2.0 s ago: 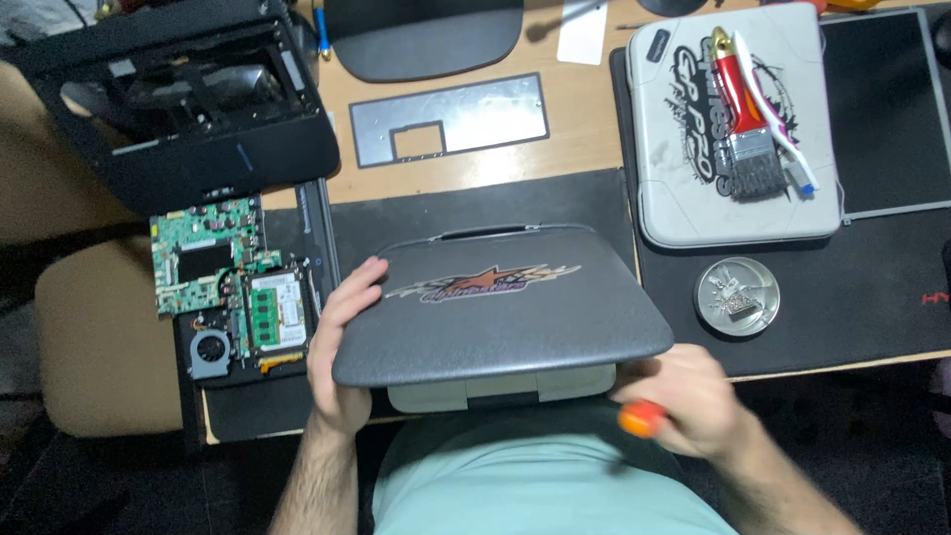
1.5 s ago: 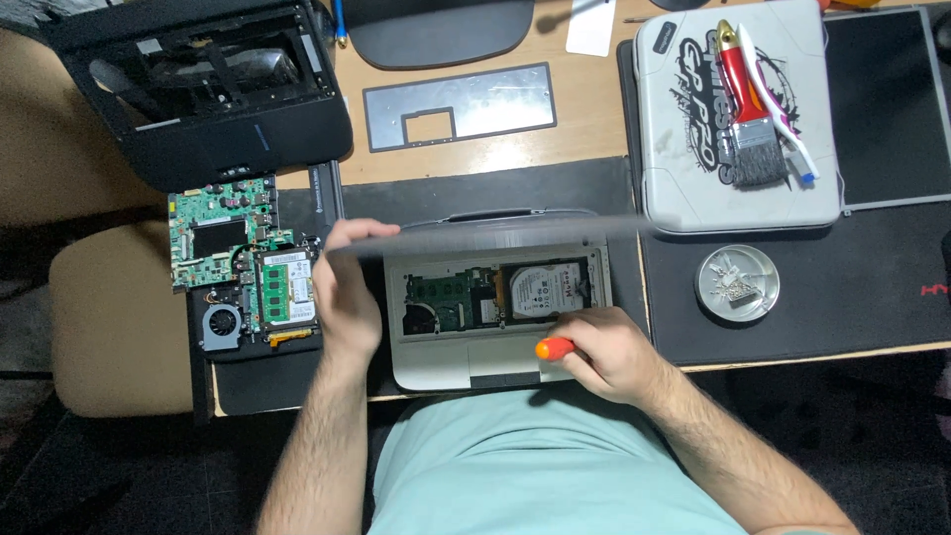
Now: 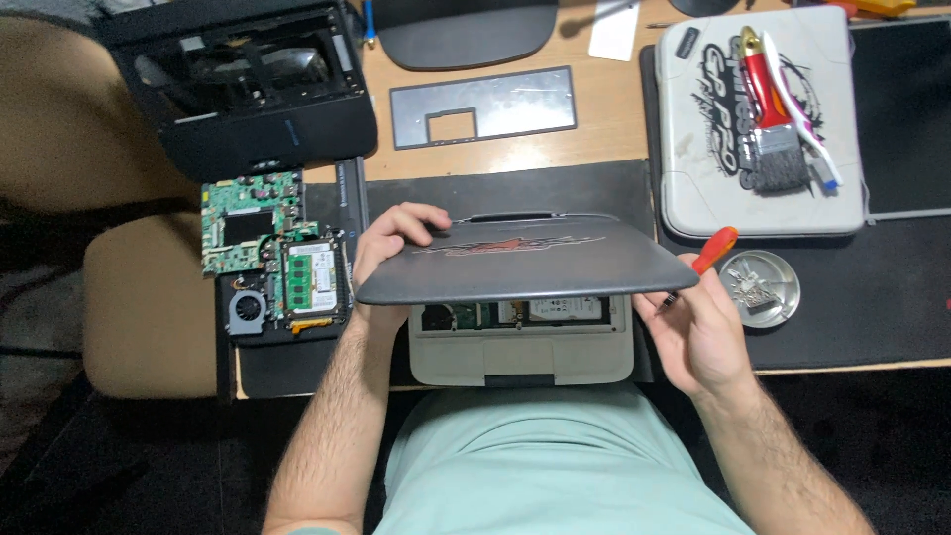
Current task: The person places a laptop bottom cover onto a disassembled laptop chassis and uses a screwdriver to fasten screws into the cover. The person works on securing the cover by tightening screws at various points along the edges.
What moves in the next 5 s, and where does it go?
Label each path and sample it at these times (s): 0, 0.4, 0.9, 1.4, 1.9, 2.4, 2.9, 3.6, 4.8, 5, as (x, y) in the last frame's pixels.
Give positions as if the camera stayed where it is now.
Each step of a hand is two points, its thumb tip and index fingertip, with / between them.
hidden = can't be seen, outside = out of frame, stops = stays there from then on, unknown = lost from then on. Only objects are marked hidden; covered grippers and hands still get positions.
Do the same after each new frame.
dark gray laptop with star sticker: (523, 290) (528, 300) (525, 316) (525, 313) (523, 313) (541, 314) (657, 321) (486, 301) (533, 315) (533, 314)
red-orange screwdriver: (709, 256) (703, 254) (698, 262) (720, 261) (715, 260) (721, 265) (795, 266) (629, 273) (649, 259) (644, 248)
left hand: (397, 241)/(427, 248) (395, 255)/(396, 261) (413, 299)/(398, 313) (414, 297)/(400, 313) (419, 304)/(403, 309) (430, 295)/(421, 260) (563, 290)/(542, 242) (385, 309)/(395, 271) (520, 285)/(514, 237) (544, 282)/(538, 222)
right hand: (684, 267)/(681, 272) (702, 265)/(678, 285) (714, 257)/(680, 283) (685, 273)/(690, 282) (684, 271)/(683, 280) (675, 276)/(691, 280) (631, 293)/(667, 289) (565, 299)/(602, 291) (622, 263)/(600, 264) (618, 254)/(598, 258)

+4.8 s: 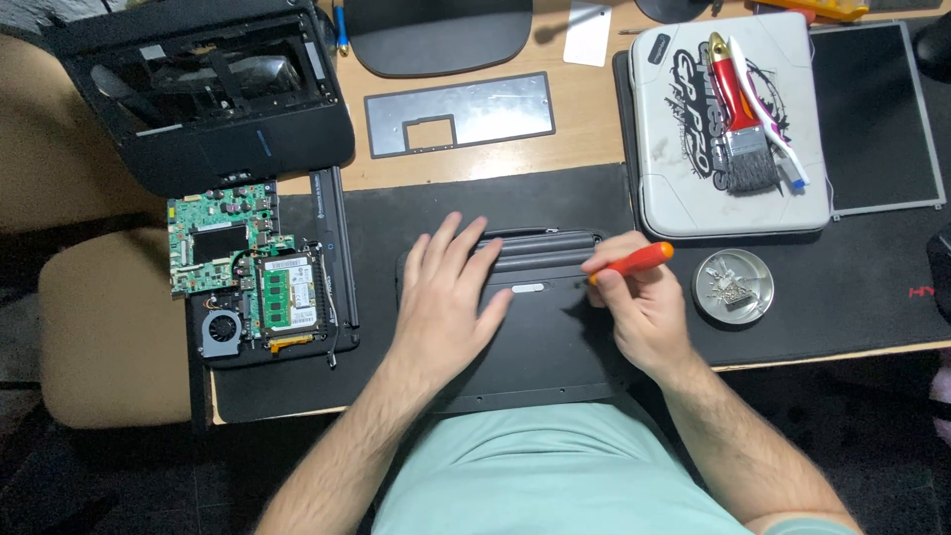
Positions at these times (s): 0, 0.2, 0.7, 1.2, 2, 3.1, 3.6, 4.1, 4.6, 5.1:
red-orange screwdriver: (633, 263) (628, 252) (629, 253) (581, 250) (561, 286) (542, 286) (556, 281) (578, 287) (610, 233) (484, 240)
black laptop battery: (532, 256) (532, 256) (532, 256) (526, 254) (527, 256) (511, 254) (507, 255) (511, 254) (509, 250) (452, 198)
left hand: (506, 293)/(498, 245) (530, 289)/(521, 229) (544, 284)/(521, 214) (547, 285)/(516, 216) (526, 293)/(519, 216) (485, 279)/(506, 251) (489, 291)/(503, 258) (469, 274)/(474, 238) (424, 241)/(426, 234) (377, 226)/(370, 204)
right hand: (607, 268)/(585, 269) (602, 258)/(582, 263) (607, 259)/(587, 265) (561, 284)/(568, 263) (579, 281)/(570, 259) (561, 287)/(557, 260) (568, 287)/(566, 257) (568, 270)/(575, 261) (559, 262)/(596, 260) (488, 212)/(483, 201)

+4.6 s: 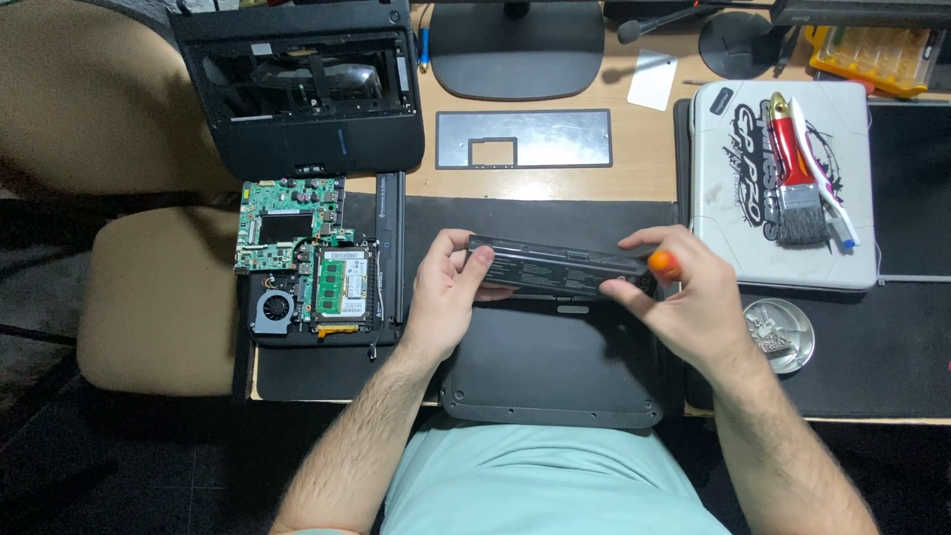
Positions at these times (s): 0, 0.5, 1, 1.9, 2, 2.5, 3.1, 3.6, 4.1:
dark gray laptop with star sticker: (553, 345) (553, 345) (553, 345) (553, 345) (553, 345) (551, 340) (564, 342) (571, 338) (569, 331)
red-orange screwdriver: (664, 265) (539, 256) (512, 102) (494, 97) (503, 115) (699, 292) (711, 267) (693, 262) (645, 260)
black laptop battery: (560, 269) (512, 213) (514, 77) (524, 31) stops
left hand: (482, 249)/(482, 244) (442, 230)/(434, 209) (538, 294)/(522, 249) (540, 293)/(528, 269) (540, 295)/(529, 275) (543, 317)/(532, 292) (527, 317)/(518, 284) (503, 299)/(489, 255) (510, 299)/(490, 256)
right hand: (610, 286)/(647, 289) (546, 231)/(545, 220) (535, 89)/(532, 73) (501, 110)/(517, 92) (511, 130)/(521, 116) (676, 304)/(659, 307) (672, 270)/(743, 227) (669, 260)/(710, 235) (627, 262)/(655, 234)

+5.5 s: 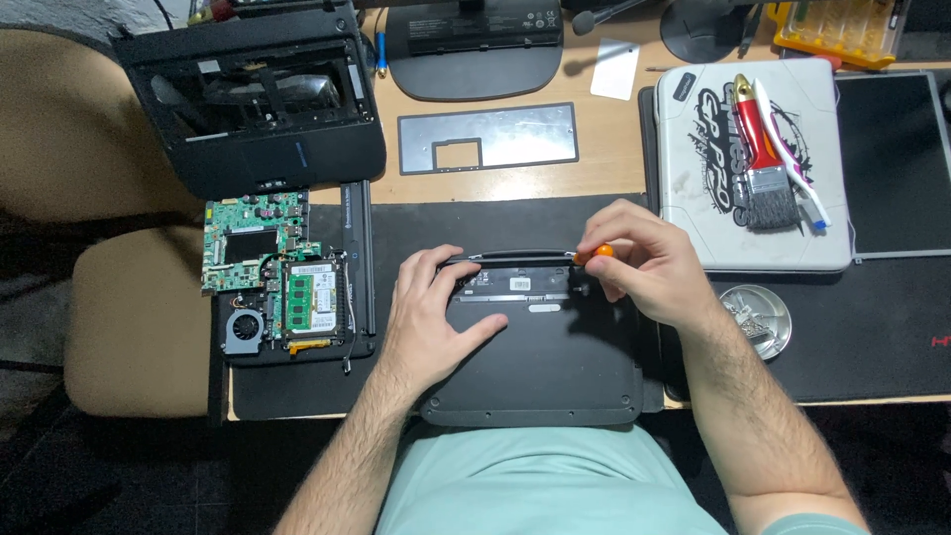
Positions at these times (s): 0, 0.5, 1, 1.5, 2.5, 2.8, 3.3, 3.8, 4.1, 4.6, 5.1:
left hand: (503, 323)/(477, 269) (480, 295)/(470, 270) (463, 293)/(453, 293) stops
right hand: (588, 261)/(579, 245) (607, 236)/(575, 236) (612, 243)/(597, 222) (590, 257)/(588, 237) (602, 242)/(575, 225) (607, 240)/(582, 225) (607, 249)/(579, 240) (623, 248)/(586, 240) (622, 253)/(583, 245) (614, 252)/(578, 243) (614, 251)/(587, 231)

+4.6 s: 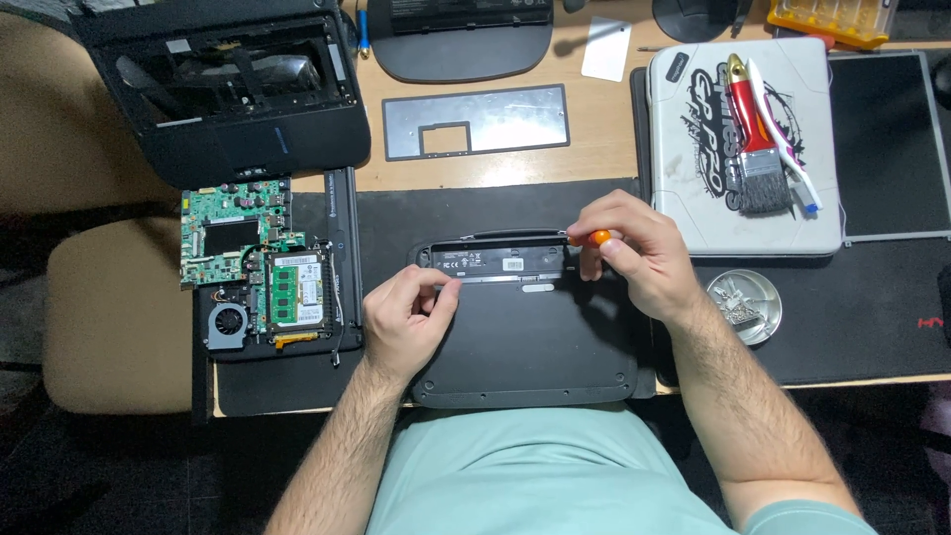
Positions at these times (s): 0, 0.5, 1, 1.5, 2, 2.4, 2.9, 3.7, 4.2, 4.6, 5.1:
red-orange screwdriver: (596, 238) (595, 236) (610, 229) (599, 233) (611, 227) (607, 229) (602, 232) (594, 234) (594, 242) (584, 230) (629, 209)
right hand: (607, 239)/(571, 231) (606, 238)/(579, 218) (614, 235)/(589, 225) (596, 239)/(572, 225) (611, 231)/(587, 219) (613, 234)/(584, 222) (605, 239)/(580, 226) (608, 228)/(589, 197) (581, 255)/(587, 228) (575, 240)/(570, 216) (651, 202)/(624, 182)

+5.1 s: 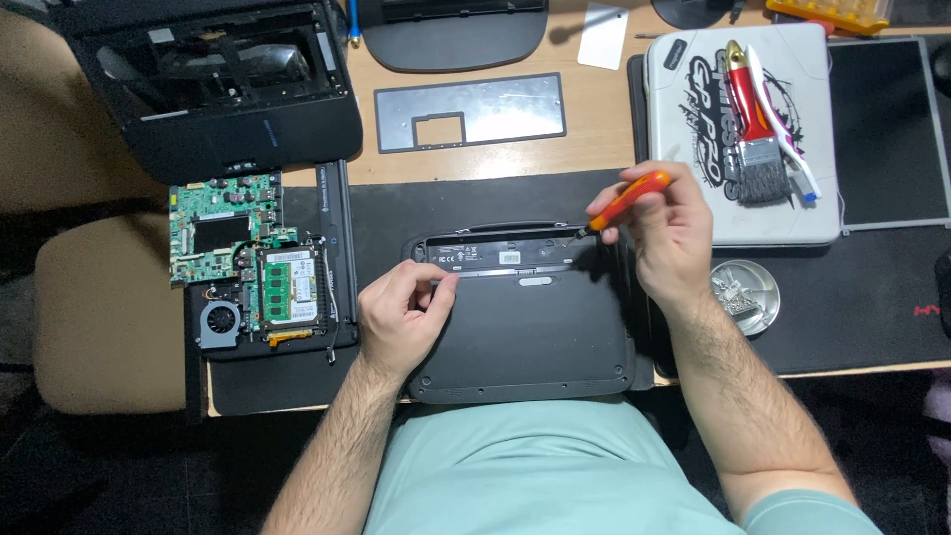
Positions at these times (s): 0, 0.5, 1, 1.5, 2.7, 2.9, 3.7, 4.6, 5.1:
red-orange screwdriver: (627, 201) (804, 297) (858, 293) (816, 287) (473, 238) (472, 242) (478, 233) (474, 227) (479, 238)
round metal screw dish: (741, 297) (741, 297) (737, 302) (700, 297) stops
left hand: (453, 273)/(446, 282) (455, 277)/(449, 286) (450, 273)/(446, 284) (450, 277)/(444, 288) (471, 290)/(462, 255) (470, 289)/(464, 253) stops
right hand: (650, 193)/(623, 173) (754, 287)/(755, 287) (814, 279)/(822, 276) (773, 273)/(784, 265) (472, 247)/(471, 229) (466, 252)/(463, 232) (470, 245)/(450, 211) (482, 227)/(455, 222) (480, 240)/(461, 209)

